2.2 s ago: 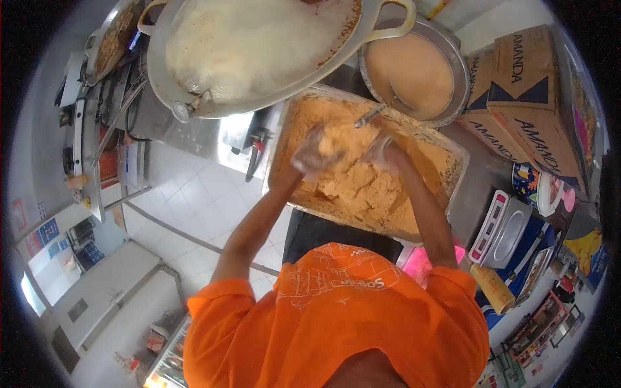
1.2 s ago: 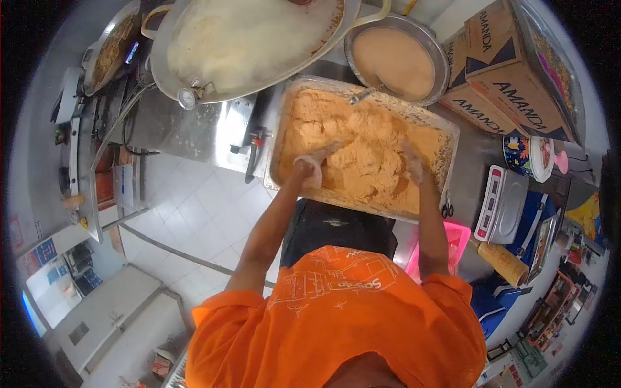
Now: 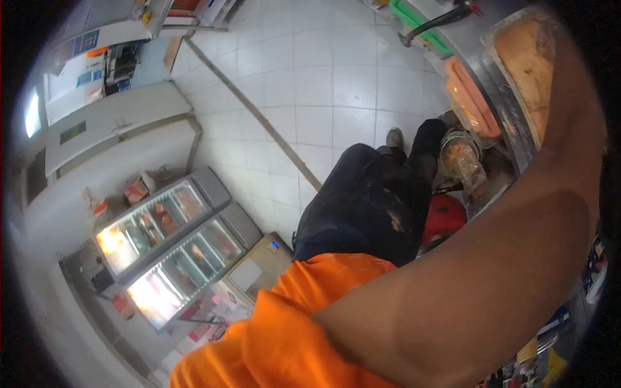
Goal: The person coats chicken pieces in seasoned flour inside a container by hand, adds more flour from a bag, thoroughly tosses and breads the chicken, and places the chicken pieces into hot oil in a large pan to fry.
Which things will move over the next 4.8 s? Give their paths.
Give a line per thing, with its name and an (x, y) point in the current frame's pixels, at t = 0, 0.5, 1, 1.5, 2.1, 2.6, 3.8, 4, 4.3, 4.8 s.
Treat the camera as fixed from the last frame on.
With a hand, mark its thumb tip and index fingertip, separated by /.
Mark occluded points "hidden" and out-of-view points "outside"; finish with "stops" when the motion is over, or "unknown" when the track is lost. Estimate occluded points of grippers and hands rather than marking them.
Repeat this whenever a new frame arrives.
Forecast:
left hand: (531, 110)/(529, 93) (543, 80)/(535, 59) (550, 51)/(544, 34) (570, 96)/(565, 75) (548, 92)/(544, 67) (554, 108)/(557, 76) unknown
right hand: (558, 187)/(561, 182) (574, 201)/(576, 188) (567, 194)/(569, 179) (565, 112)/(557, 111) (566, 156)/(553, 145) (577, 169)/(571, 154) (572, 110)/(561, 109) (578, 135)/(568, 130) (576, 126)/(570, 133) (590, 168)/(581, 157)

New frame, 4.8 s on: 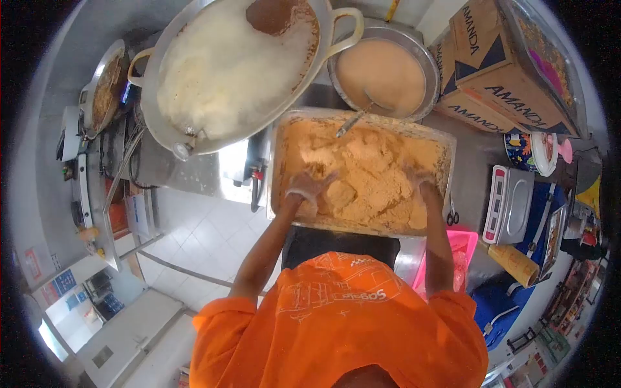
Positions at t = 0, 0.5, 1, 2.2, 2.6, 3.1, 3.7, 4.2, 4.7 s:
flour-coated chicken piece: hidden hidden hidden (307, 162) (312, 181) (213, 96) hidden hidden hidden
flour-coated chicken piece: hidden hidden hidden (390, 170) (395, 173) (258, 70) hidden hidden hidden
right hand: (417, 161)/(409, 155) (382, 183)/(378, 179) (379, 139)/(377, 132) (379, 178)/(386, 158) (381, 178)/(394, 159) (266, 94)/(270, 74) (342, 145)/(342, 127) (381, 196)/(396, 179) (395, 191)/(403, 177)

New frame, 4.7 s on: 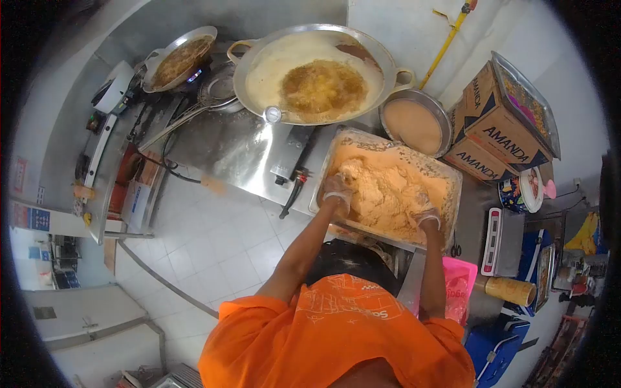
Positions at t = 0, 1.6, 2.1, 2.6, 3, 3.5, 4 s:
flour-coated chicken piece: (343, 178) (310, 63) hidden hidden hidden hidden hidden
flour-coated chicken piece: (420, 199) (345, 56) hidden hidden hidden hidden hidden
flour-coated chicken piece: hidden hidden hidden hidden hidden (389, 192) (409, 185)
left hand: (346, 191)/(341, 186) (308, 62)/(308, 54) (271, 176)/(274, 178) (280, 181)/(282, 180) (293, 180)/(296, 177) (356, 188)/(351, 182) (362, 177)/(354, 169)
right hand: (416, 209)/(422, 201) (349, 55)/(347, 51) (435, 190)/(437, 183) (427, 222)/(427, 216) (372, 194)/(379, 181) (385, 201)/(388, 190) (398, 193)/(402, 181)

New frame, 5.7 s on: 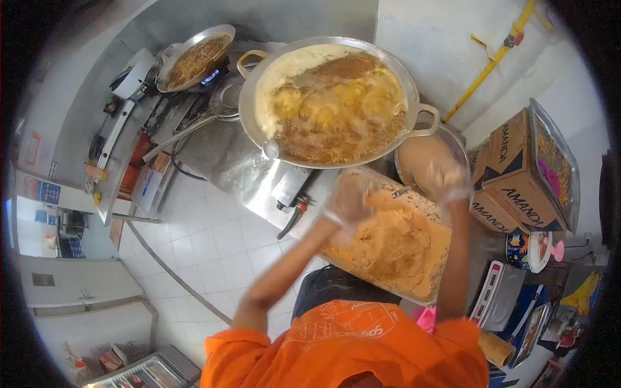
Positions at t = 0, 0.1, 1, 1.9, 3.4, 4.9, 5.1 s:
left hand: (380, 212)/(381, 198) (367, 242)/(367, 230) (382, 243)/(387, 216) (370, 225)/(365, 213) (370, 246)/(363, 228) (361, 230)/(357, 210) (364, 232)/(355, 210)
right hand: (433, 173)/(438, 172) (430, 227)/(436, 223) (401, 256)/(398, 247) (426, 258)/(422, 252) (388, 249)/(392, 236) (431, 226)/(435, 214) (416, 252)/(426, 243)

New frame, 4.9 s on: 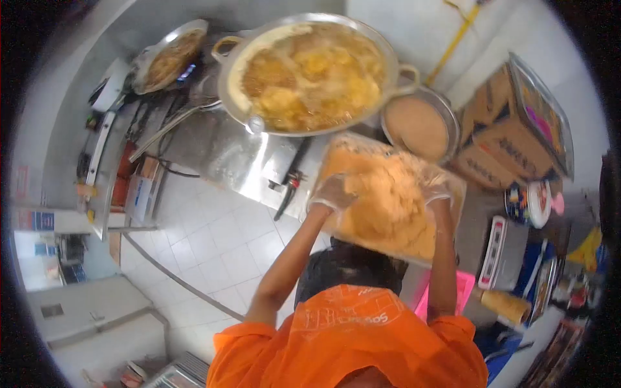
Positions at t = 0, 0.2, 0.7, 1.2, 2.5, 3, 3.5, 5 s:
flour-coated chicken piece: hidden (353, 184) (356, 188) (354, 191) (292, 38) hidden hidden hidden
flour-coated chicken piece: hidden hidden (404, 204) (416, 203) (324, 25) hidden hidden hidden
left hand: (358, 195)/(350, 175) (361, 200)/(349, 180) (354, 197)/(346, 178) (365, 200)/(362, 190) (296, 48)/(292, 31) (344, 210)/(342, 200) (341, 209)/(338, 196) (334, 86)/(333, 65)
right hand: (428, 185)/(430, 172) (417, 214)/(425, 204) (384, 221)/(398, 204) (405, 211)/(412, 205) (328, 24)/(327, 24) (424, 232)/(426, 225) (403, 233)/(403, 228) (366, 68)/(369, 51)

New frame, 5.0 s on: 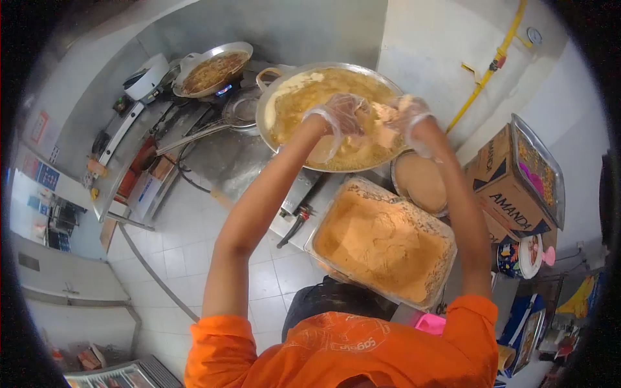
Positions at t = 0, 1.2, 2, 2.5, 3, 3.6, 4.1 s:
flour-coated chicken piece: hidden hidden (372, 232) (361, 211) (358, 140) hidden hidden
flour-coated chicken piece: hidden hidden (404, 228) (419, 235) (428, 157) hidden hidden
left hand: (362, 133)/(365, 115) (368, 233)/(370, 223) (377, 241)/(376, 230) (359, 228)/(362, 220) (370, 155)/(369, 144) (344, 142)/(349, 132) (361, 248)/(362, 241)
right hand: (389, 123)/(394, 108) (403, 240)/(398, 234) (395, 230)/(399, 223) (411, 242)/(416, 235) (436, 172)/(435, 158) (404, 124)/(400, 117) (398, 262)/(398, 263)

